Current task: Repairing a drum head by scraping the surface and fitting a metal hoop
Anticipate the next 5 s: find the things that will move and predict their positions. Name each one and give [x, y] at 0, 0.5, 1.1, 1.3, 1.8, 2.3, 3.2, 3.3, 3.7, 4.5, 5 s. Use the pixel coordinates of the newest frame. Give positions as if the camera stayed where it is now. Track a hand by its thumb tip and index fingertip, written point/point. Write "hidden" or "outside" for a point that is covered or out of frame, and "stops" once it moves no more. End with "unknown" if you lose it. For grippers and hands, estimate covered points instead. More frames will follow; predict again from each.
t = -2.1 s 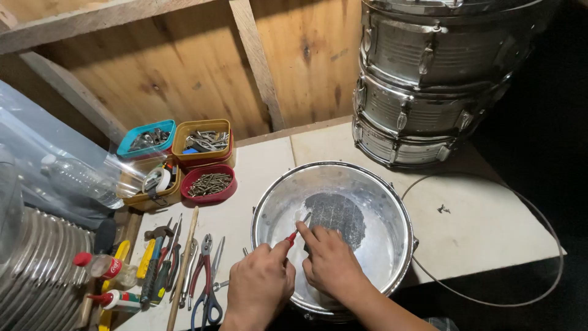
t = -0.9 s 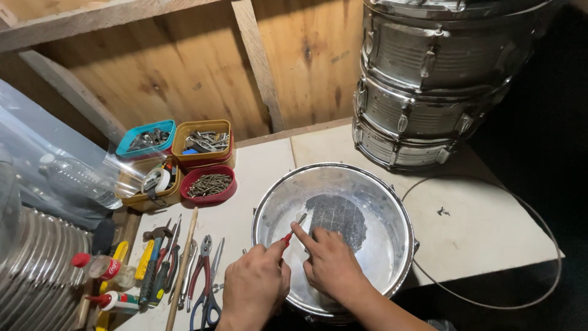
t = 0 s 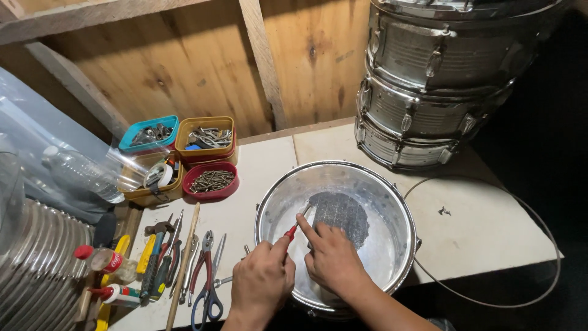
red-handled screwdriver: [293, 230] [295, 227] [295, 227] [296, 233] [300, 225] [300, 227] [297, 229] [297, 228] [298, 230] [290, 263] [242, 245]
left hand: [285, 259]/[287, 236] [287, 254]/[291, 231] [288, 255]/[289, 233] [287, 261]/[288, 239] [291, 250]/[294, 233] [294, 253]/[296, 233] [288, 254]/[292, 234] [290, 252]/[291, 237] [290, 257]/[294, 233] [282, 295]/[277, 275] [216, 281]/[227, 272]
right hand: [312, 254]/[299, 216] [311, 253]/[301, 217] [311, 256]/[298, 218] [312, 256]/[298, 223] [313, 254]/[302, 216] [313, 254]/[304, 217] [313, 254]/[300, 219] [313, 254]/[301, 218] [313, 254]/[301, 219] [317, 267]/[319, 231] outside

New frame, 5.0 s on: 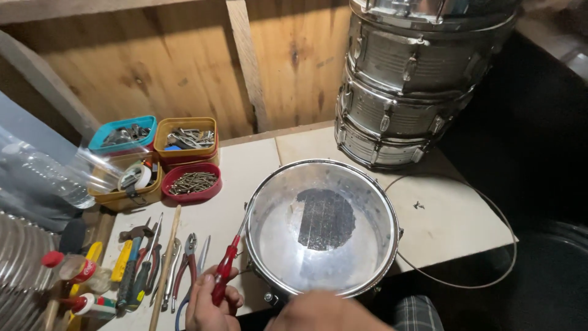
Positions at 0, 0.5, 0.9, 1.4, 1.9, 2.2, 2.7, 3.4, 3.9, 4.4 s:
red-handled screwdriver: [235, 242] [253, 240] [272, 241] [279, 231] [284, 220] [285, 221] [280, 222] [277, 213] stops
left hand: [210, 278]/[221, 269] [255, 266]/[245, 245] [265, 265]/[267, 245] [275, 260]/[277, 232] [275, 239]/[283, 224] [278, 242]/[282, 223] [272, 243]/[278, 223] [270, 239]/[274, 217] [268, 235]/[275, 217] [263, 234]/[274, 217]
right hand: outside [274, 311]/[288, 315] [331, 164]/[329, 157] [322, 160]/[323, 159] [328, 160]/[323, 159] stops

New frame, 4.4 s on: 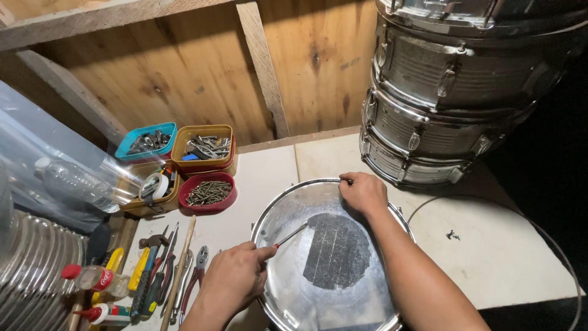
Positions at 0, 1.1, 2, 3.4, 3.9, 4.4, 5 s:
red-handled screwdriver: [277, 246] [277, 240] [285, 250] [296, 251] [292, 253] [295, 249] [295, 249]
left hand: [260, 271]/[275, 249] [261, 262]/[274, 241] [271, 273]/[283, 255] [283, 272]/[289, 268] [278, 279]/[287, 261] [276, 273]/[285, 270] [276, 273]/[285, 271]

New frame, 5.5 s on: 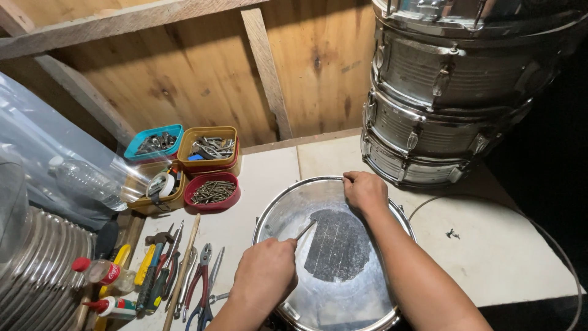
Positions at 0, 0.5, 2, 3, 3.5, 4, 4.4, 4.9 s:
red-handled screwdriver: [296, 240] [291, 244] [297, 240] [309, 285] outside outside [407, 275] [409, 260]
snare drum with dark patch on clear head: [334, 253] [334, 252] [333, 252] [321, 266] [323, 266] [322, 265] [320, 232] [319, 233]
left hand: [279, 263]/[287, 258] [275, 262]/[289, 249] [280, 263]/[288, 258] outside/[301, 287] [254, 288]/[248, 288] [258, 296]/[251, 297] [279, 280]/[282, 305] [292, 282]/[293, 308]
right hand: [345, 179]/[345, 176] [345, 179]/[345, 176] [345, 179]/[345, 176] [305, 297]/[302, 297] outside outside [384, 279]/[395, 278] [393, 266]/[398, 261]

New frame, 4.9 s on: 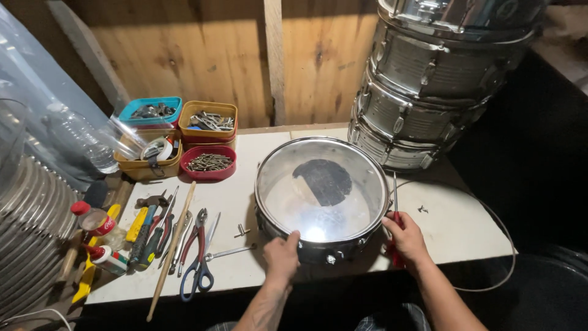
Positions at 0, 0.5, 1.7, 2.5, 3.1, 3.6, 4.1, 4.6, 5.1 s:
red-handled screwdriver: [396, 214] [396, 214] [338, 213] [322, 199] [320, 194] [327, 199] [322, 191] stops
left hand: [297, 230]/[296, 253] [303, 244]/[291, 266] [303, 244]/[291, 267] [273, 224]/[266, 241] [261, 169]/[262, 168] stops
right hand: [383, 218]/[386, 217] [383, 218]/[386, 217] [345, 226]/[344, 211] [331, 204]/[324, 203] [325, 198]/[323, 197] [333, 208]/[332, 202] [326, 195]/[326, 197] [332, 204]/[329, 196] [329, 199]/[327, 196]

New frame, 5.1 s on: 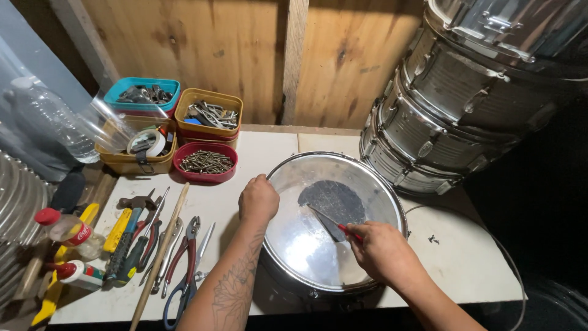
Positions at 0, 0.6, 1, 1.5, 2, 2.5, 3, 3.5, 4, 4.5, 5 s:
red-handled screwdriver: [342, 227] [340, 236] [335, 230] [334, 234] [332, 231] [331, 232] [331, 238] [331, 232] [329, 237] [332, 232] [332, 237]
right hand: [349, 237]/[345, 231] [347, 248]/[345, 237] [343, 240]/[338, 232] [340, 247]/[338, 240] [337, 243]/[333, 232] [337, 242]/[332, 235] [336, 248]/[332, 239] [335, 243]/[335, 242] [333, 250]/[329, 241] [337, 244]/[335, 240] [337, 250]/[333, 239]

